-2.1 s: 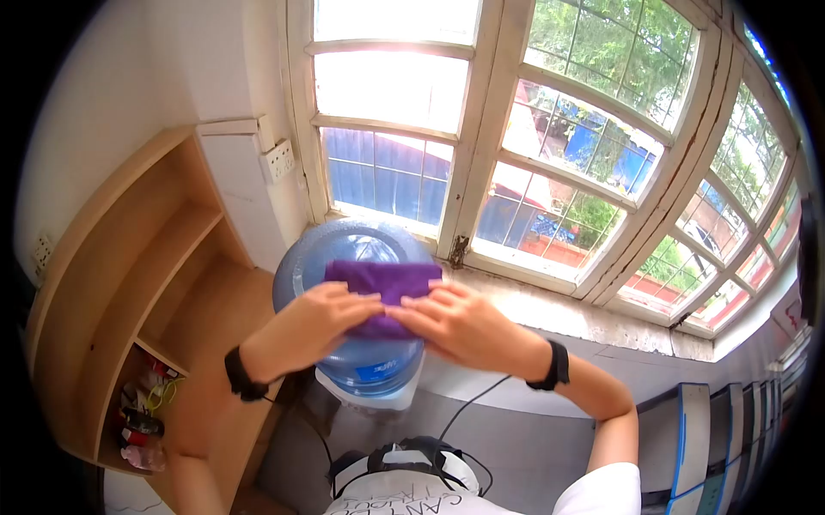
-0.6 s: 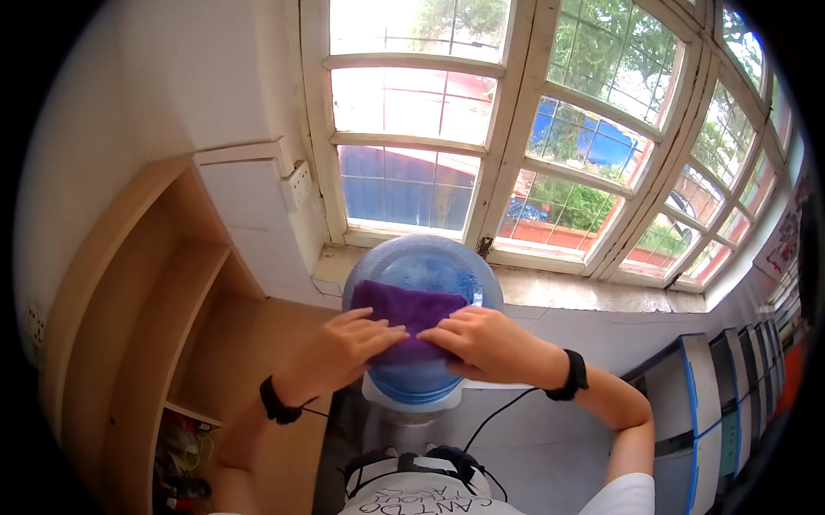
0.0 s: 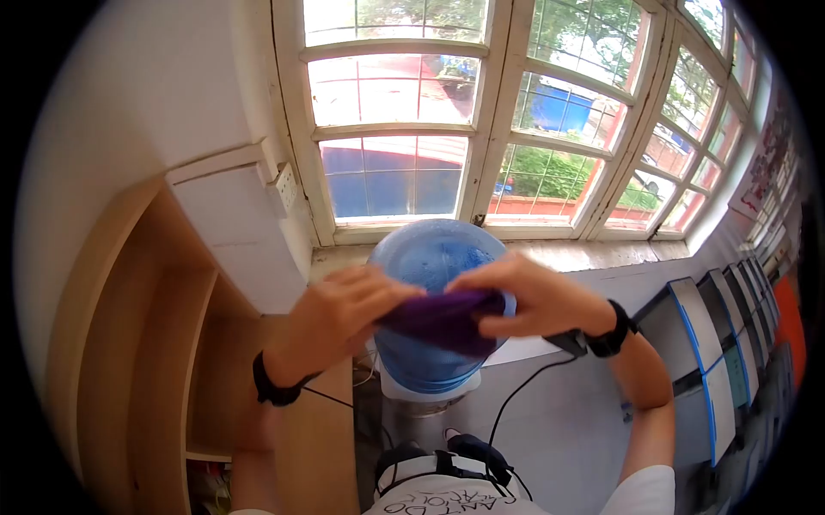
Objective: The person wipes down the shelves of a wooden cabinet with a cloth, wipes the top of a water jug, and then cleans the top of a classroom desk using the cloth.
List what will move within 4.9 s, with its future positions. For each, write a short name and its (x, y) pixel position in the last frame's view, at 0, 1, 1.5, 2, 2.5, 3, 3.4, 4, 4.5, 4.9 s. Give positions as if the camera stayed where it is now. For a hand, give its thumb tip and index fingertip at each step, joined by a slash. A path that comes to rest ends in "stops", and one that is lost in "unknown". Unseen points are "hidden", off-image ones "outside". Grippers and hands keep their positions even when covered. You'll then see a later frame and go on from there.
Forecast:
folded purple cloth: (442, 321) (424, 369) (459, 261) (473, 314) (536, 299) (557, 217) (532, 292) (512, 370) (581, 305) (504, 329)
left hand: (395, 321)/(417, 295) (382, 385)/(421, 372) (421, 286)/(453, 258) (483, 355)/(499, 333) (540, 328)/(554, 308) (543, 227)/(552, 217) (528, 326)/(531, 315) (504, 405)/(508, 390) (576, 337)/(581, 326) (515, 355)/(518, 351)
right hand: (483, 324)/(449, 303) (460, 401)/(442, 380) (497, 283)/(474, 256) (527, 331)/(510, 318) (568, 315)/(562, 302) (571, 244)/(569, 223) (555, 329)/(553, 310) (552, 381)/(538, 378) (595, 301)/(599, 292) (534, 334)/(536, 331)

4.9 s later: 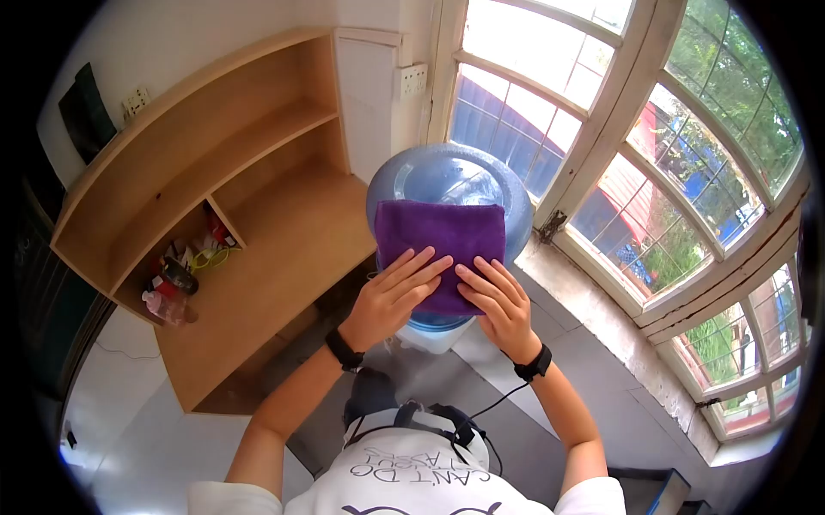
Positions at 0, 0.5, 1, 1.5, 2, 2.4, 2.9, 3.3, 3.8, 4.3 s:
folded purple cloth: (440, 252) (434, 312) (441, 293) (457, 298) (467, 296) (470, 251) (419, 247) (389, 280) (455, 289) (460, 244)
left hand: (429, 289)/(431, 283) (419, 339)/(431, 329) (418, 317)/(443, 304) (427, 324)/(455, 313) (434, 323)/(461, 314) (443, 281)/(474, 267) (380, 284)/(405, 262) (391, 328)/(394, 298) (436, 320)/(462, 309) (430, 276)/(461, 265)
right hand: (468, 295)/(468, 288) (466, 338)/(454, 326) (477, 321)/(465, 308) (484, 324)/(475, 308) (476, 327)/(478, 303) (492, 300)/(488, 261) (438, 299)/(418, 261) (414, 316)/(391, 294) (482, 320)/(470, 296) (479, 291)/(480, 246)

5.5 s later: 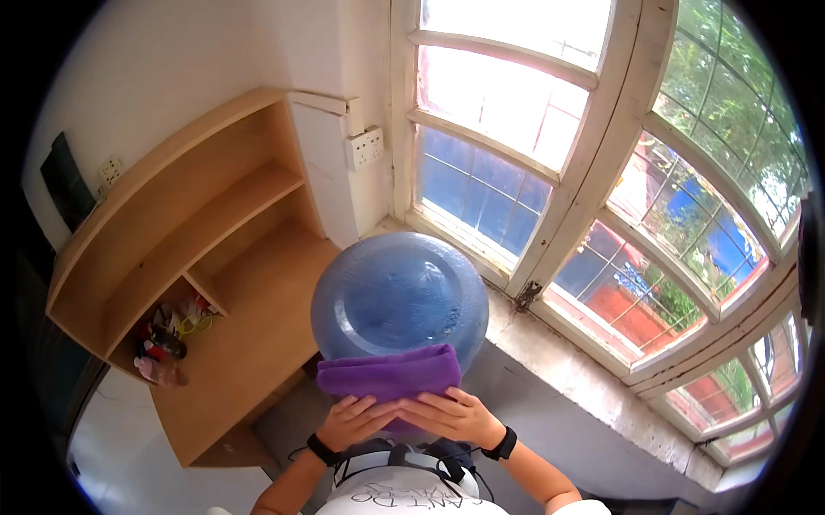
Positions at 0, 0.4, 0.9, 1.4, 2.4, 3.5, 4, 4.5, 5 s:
folded purple cloth: (391, 380) (437, 383) (407, 424) outside hidden hidden hidden hidden hidden
left hand: (381, 416)/(393, 407) (429, 410)/(442, 395) (411, 455)/(413, 433) outside unknown
right hand: (422, 414)/(400, 409) (466, 401)/(450, 394) (447, 429)/(418, 431) outside unknown

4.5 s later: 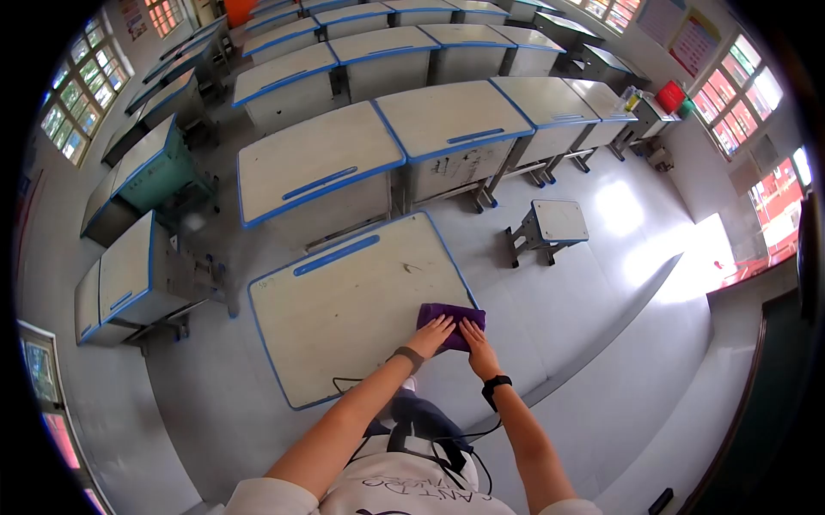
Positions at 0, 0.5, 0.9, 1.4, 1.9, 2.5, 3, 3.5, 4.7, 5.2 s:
folded purple cloth: (451, 326) (332, 350) (316, 379) (293, 336) (269, 293) (349, 311) (404, 252) (412, 240) (267, 333) (309, 345)
left hand: (434, 341)/(453, 322) (321, 379)/(328, 353) (319, 409)/(313, 383) (282, 360)/(289, 335) (259, 317)/(265, 293) (347, 336)/(351, 311) (401, 280)/(404, 254) (405, 264)/(411, 240) (265, 362)/(265, 338) (312, 376)/(311, 348)
right hand: (474, 348)/(460, 323) (354, 362)/(333, 346) (344, 389)/(319, 376) (317, 351)/(295, 332) (290, 308)/(272, 290) (379, 323)/(354, 306) (435, 259)/(412, 244) (442, 250)/(420, 232) (289, 343)/(268, 328) (340, 353)/(314, 340)

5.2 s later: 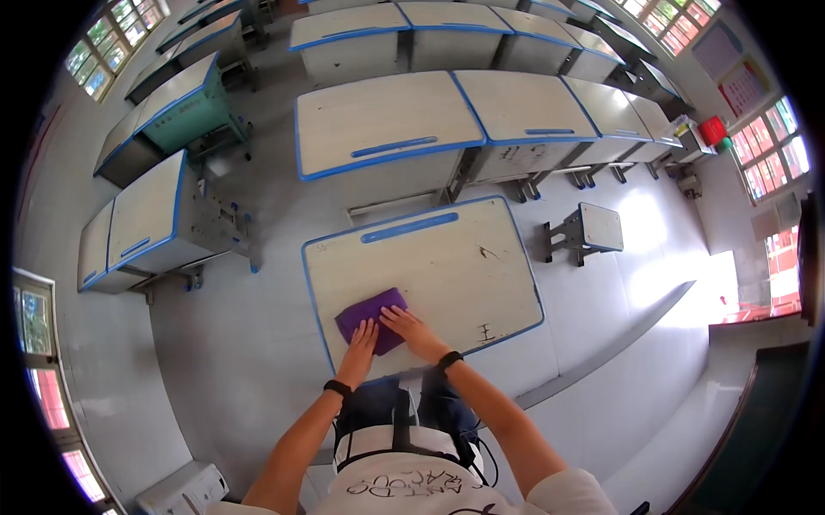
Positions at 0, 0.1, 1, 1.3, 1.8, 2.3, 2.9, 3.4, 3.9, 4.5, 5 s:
folded purple cloth: (374, 322) (400, 314) (502, 246) (507, 252) (522, 309) (407, 354) (337, 339) (325, 260) (375, 270) (472, 243) (494, 206)
left hand: (372, 354)/(377, 325) (394, 345)/(404, 317) (491, 266)/(500, 245) (495, 271)/(506, 251) (509, 326)/(521, 309) (393, 376)/(403, 356) (332, 363)/(334, 338) (320, 283)/(323, 259) (369, 291)/(375, 267) (467, 265)/(472, 243) (479, 238)/(482, 216)
right hand: (408, 333)/(383, 317) (434, 328)/(411, 310) (525, 262)/(511, 240) (530, 270)/(516, 247) (540, 333)/(532, 307) (429, 375)/(412, 352) (365, 351)/(339, 333) (352, 275)/(328, 255) (407, 291)/(385, 267) (506, 257)/(487, 236) (521, 212)/(508, 207)

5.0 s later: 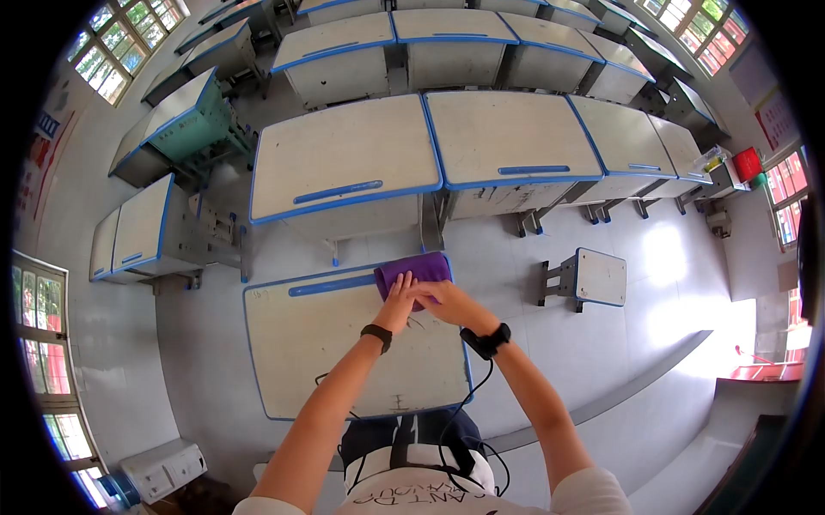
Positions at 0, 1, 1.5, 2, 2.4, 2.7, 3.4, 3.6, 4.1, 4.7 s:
folded purple cloth: (414, 278) (383, 367) (289, 396) (278, 394) (336, 409) (393, 401) (387, 342) (347, 343) (330, 384) (387, 404)
left hand: (407, 304)/(415, 280) (371, 382)/(382, 365) (280, 412)/(286, 396) (271, 410)/(276, 392) (330, 419)/(343, 405) (382, 411)/(399, 399) (370, 362)/(383, 342) (335, 367)/(343, 348) (320, 410)/(329, 390) (364, 417)/(384, 408)

